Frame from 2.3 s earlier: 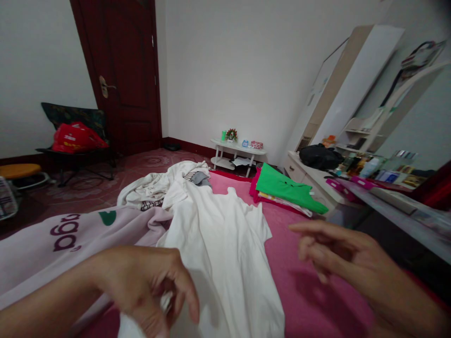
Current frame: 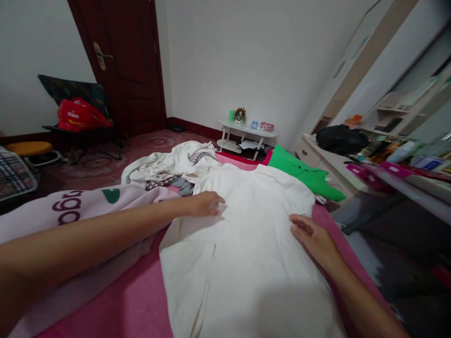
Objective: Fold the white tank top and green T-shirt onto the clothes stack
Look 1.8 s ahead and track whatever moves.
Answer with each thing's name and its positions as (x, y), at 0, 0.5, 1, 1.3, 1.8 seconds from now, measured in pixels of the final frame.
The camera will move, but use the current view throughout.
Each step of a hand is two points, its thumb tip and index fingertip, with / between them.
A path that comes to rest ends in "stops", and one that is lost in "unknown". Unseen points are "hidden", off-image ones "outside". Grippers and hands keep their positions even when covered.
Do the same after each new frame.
white short-sleeved top: (250, 249) (242, 256) (242, 244) (242, 238) (246, 226)
right hand: (293, 226)/(291, 218) (314, 298)/(311, 270) unknown

